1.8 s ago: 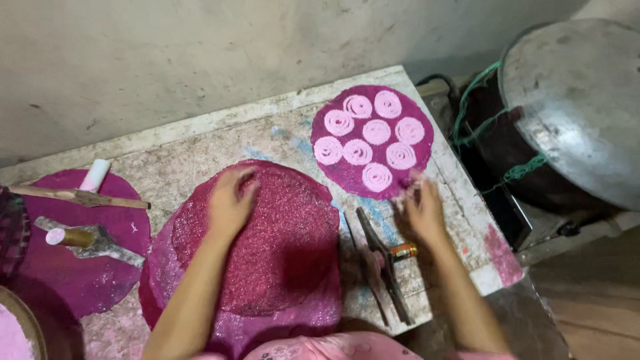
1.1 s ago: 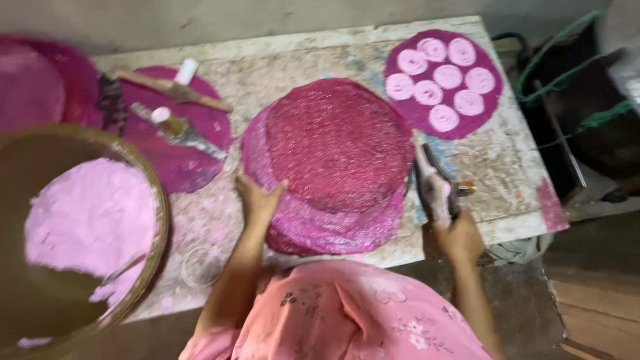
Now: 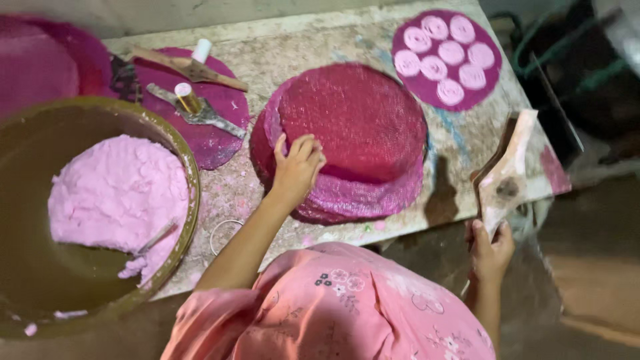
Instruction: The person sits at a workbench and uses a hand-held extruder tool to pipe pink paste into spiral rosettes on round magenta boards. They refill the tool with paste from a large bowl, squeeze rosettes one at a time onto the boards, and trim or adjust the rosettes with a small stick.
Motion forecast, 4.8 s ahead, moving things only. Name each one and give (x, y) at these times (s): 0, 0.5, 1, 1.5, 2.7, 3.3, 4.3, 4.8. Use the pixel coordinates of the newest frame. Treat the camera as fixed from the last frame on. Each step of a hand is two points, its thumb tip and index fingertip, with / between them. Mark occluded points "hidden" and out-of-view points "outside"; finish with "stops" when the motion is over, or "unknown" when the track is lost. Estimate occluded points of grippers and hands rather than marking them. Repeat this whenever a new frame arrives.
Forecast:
dark wooden press handle with orange barrel: (482, 182) (344, 169) (325, 145) (319, 139) (314, 133) (335, 120) (361, 138) (337, 105)
pale wooden press handle with white plunger: (505, 186) (363, 145) (334, 121) (329, 115) (325, 110) (349, 97) (375, 117) (354, 85)
left hand: (325, 165)/(324, 160) (258, 100)/(307, 83) (248, 86)/(269, 97) (246, 80)/(263, 94) (244, 72)/(257, 85) (273, 55)/(284, 70) (304, 75)/(311, 89) (280, 28)/(292, 46)
right hand: (475, 215)/(482, 208) (397, 160)/(385, 183) (364, 136)/(381, 158) (358, 130)/(363, 145) (355, 123)/(360, 140) (376, 113)/(377, 120) (405, 133)/(403, 148) (378, 102)/(382, 115)

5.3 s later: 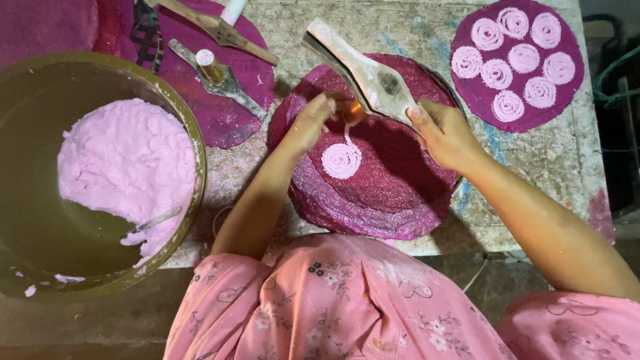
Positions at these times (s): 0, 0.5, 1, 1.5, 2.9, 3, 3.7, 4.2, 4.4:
dark wooden press handle with orange barrel: (362, 105) (367, 94) (403, 117) (449, 133) (83, 205) (107, 214) (116, 195) (95, 192) (83, 189)
pale wooden press handle with white plunger: (386, 86) (393, 76) (429, 109) (473, 126) (242, 232) (234, 183) (115, 151) (73, 142) (79, 134)
left hand: (337, 95)/(352, 85) (323, 129)/(325, 110) (321, 160)/(321, 148) (309, 179)/(319, 164) (134, 209)/(141, 199) (124, 227)/(142, 203) (144, 211)/(139, 189) (124, 199)/(110, 177) (116, 190)/(88, 163)
right hand: (412, 107)/(417, 131) (417, 102)/(408, 120) (451, 144)/(426, 157) (485, 172)/(447, 177) (284, 219)/(288, 192) (265, 153)/(261, 143) (183, 174)/(134, 157) (127, 181)/(121, 160) (120, 179)/(115, 162)

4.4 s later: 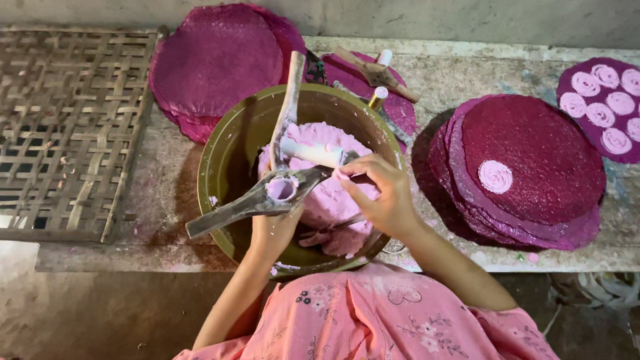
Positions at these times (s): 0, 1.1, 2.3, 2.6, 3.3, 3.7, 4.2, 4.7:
dark wooden press handle with orange barrel: (280, 192) (241, 214) (287, 205) (283, 168) (279, 168) (302, 188) (296, 185) (298, 184)
pale wooden press handle with white plunger: (288, 146) (236, 159) (321, 172) (296, 106) (302, 105) (343, 165) (329, 149) (333, 145)
thin flat metal stick: (340, 224) (345, 220) (335, 205) (313, 139) (376, 171) (345, 202) (344, 190) (343, 188)
left hand: (304, 195)/(290, 170) (270, 200)/(229, 175) (314, 213)/(300, 181) (297, 165)/(273, 128) (288, 144)/(270, 108) (330, 201)/(323, 175) (320, 190)/(310, 157) (320, 186)/(309, 148)
right hand: (343, 179)/(345, 165) (382, 223)/(363, 213) (373, 215)/(361, 204) (371, 192)/(355, 167) (389, 188)/(378, 177) (376, 209)/(362, 194) (386, 204)/(376, 191) (376, 204)/(363, 185)

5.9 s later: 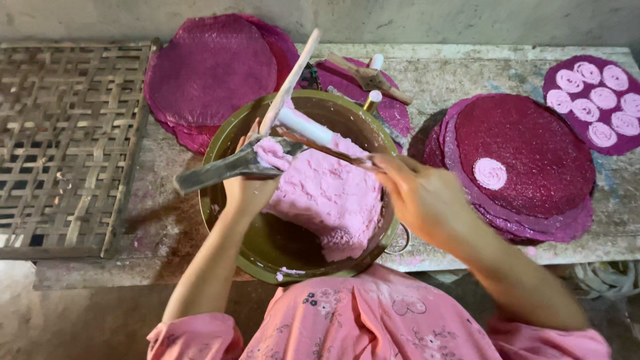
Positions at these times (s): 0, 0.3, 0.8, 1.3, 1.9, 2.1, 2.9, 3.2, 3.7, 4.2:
dark wooden press handle with orange barrel: (263, 160) (271, 147) (247, 130) (249, 164) (231, 140) (289, 182) (426, 203) (472, 178) (609, 166) (508, 183)
pale wooden press handle with white plunger: (277, 108) (284, 100) (261, 90) (296, 111) (229, 79) (316, 116) (512, 202) (535, 195) outside (562, 184)
stack of round magenta mesh mats on a tray: (516, 162) (516, 162) (516, 162) (516, 162) (516, 162) (516, 162) (516, 162) (516, 162) (469, 169) (522, 152)
thin flat metal stick: (325, 149) (316, 176) (346, 176) (353, 122) (336, 159) (332, 161) (311, 173) stops
left hand: (289, 155)/(275, 126) (289, 151)/(276, 114) (264, 140)/(260, 120) (264, 192)/(274, 162) (261, 162)/(257, 135) (295, 208)/(308, 185) (459, 240)/(464, 206) (496, 199)/(486, 171) (422, 141)/(403, 132) (455, 127)/(461, 106)
right hand: (376, 180)/(369, 162) (345, 200)/(335, 179) (363, 186)/(352, 165) (385, 140)/(369, 120) (351, 178)/(343, 170) (362, 162)/(365, 117) (517, 236)/(511, 203) (579, 241)/(506, 210) outside/(586, 192) (600, 211)/(527, 213)

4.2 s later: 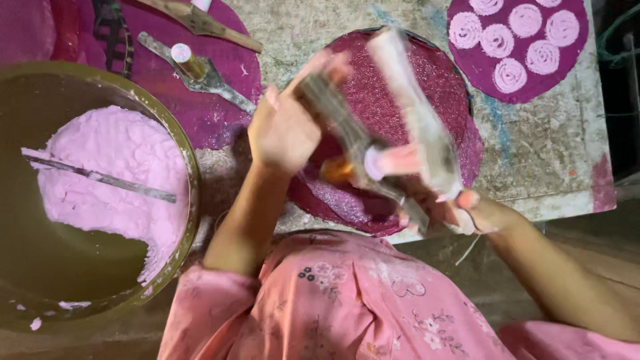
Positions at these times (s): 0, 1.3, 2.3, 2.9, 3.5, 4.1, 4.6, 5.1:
dark wooden press handle with orange barrel: (362, 163) (344, 135) (388, 93) (416, 76) (364, 143) (356, 118) (361, 112) (372, 116)
pale wooden press handle with white plunger: (432, 155) (386, 112) (442, 82) (487, 67) (416, 119) (396, 98) (402, 89) (412, 92)
left hand: (279, 99)/(303, 60) (267, 49)/(284, 32) (336, 138)/(332, 104) (147, 156)/(149, 143) (297, 75)/(320, 45) (281, 46)/(298, 29) (275, 33)/(297, 16) (286, 38)/(307, 22)
right hand: (455, 194)/(401, 186) (423, 142)/(417, 176) (468, 120)/(427, 118) (512, 110)/(443, 103) (448, 142)/(415, 169) (426, 120)/(422, 160) (434, 114)/(429, 153) (442, 116)/(440, 158)

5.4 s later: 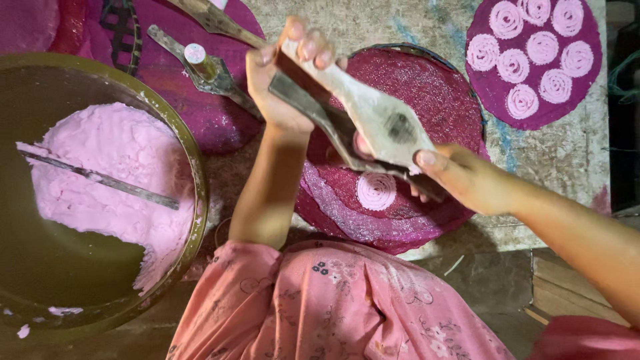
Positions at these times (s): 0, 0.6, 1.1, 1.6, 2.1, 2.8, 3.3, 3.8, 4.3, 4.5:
dark wooden press handle with orange barrel: (352, 145) (359, 123) (390, 151) (386, 123) (396, 97) (460, 120) (480, 130) (459, 130) (375, 166) (361, 148)
pale wooden press handle with white plunger: (394, 127) (398, 108) (430, 129) (427, 115) (435, 88) (516, 136) (534, 148) (510, 144) (415, 139) (391, 126)
stack of round magenta mesh mats on a tray: (394, 142) (394, 142) (394, 142) (394, 142) (394, 142) (394, 142) (388, 145) (370, 132) (386, 123) (386, 123)
left hand: (271, 55)/(296, 42) (284, 34)/(306, 23) (316, 65)/(339, 54) (351, 76)/(377, 76) (339, 119)/(339, 93) (320, 147)/(326, 145) (311, 106)/(304, 79) (301, 164)/(280, 143) (279, 64)/(332, 62) (272, 57)/(302, 70)
right hand: (427, 155)/(421, 193) (425, 137)/(423, 165) (459, 154)/(458, 193) (452, 142)/(436, 161) (456, 121)/(427, 135) (529, 178)/(468, 141) (542, 192)/(471, 168) (527, 183)/(466, 156) (442, 156)/(421, 190) (421, 145)/(422, 182)

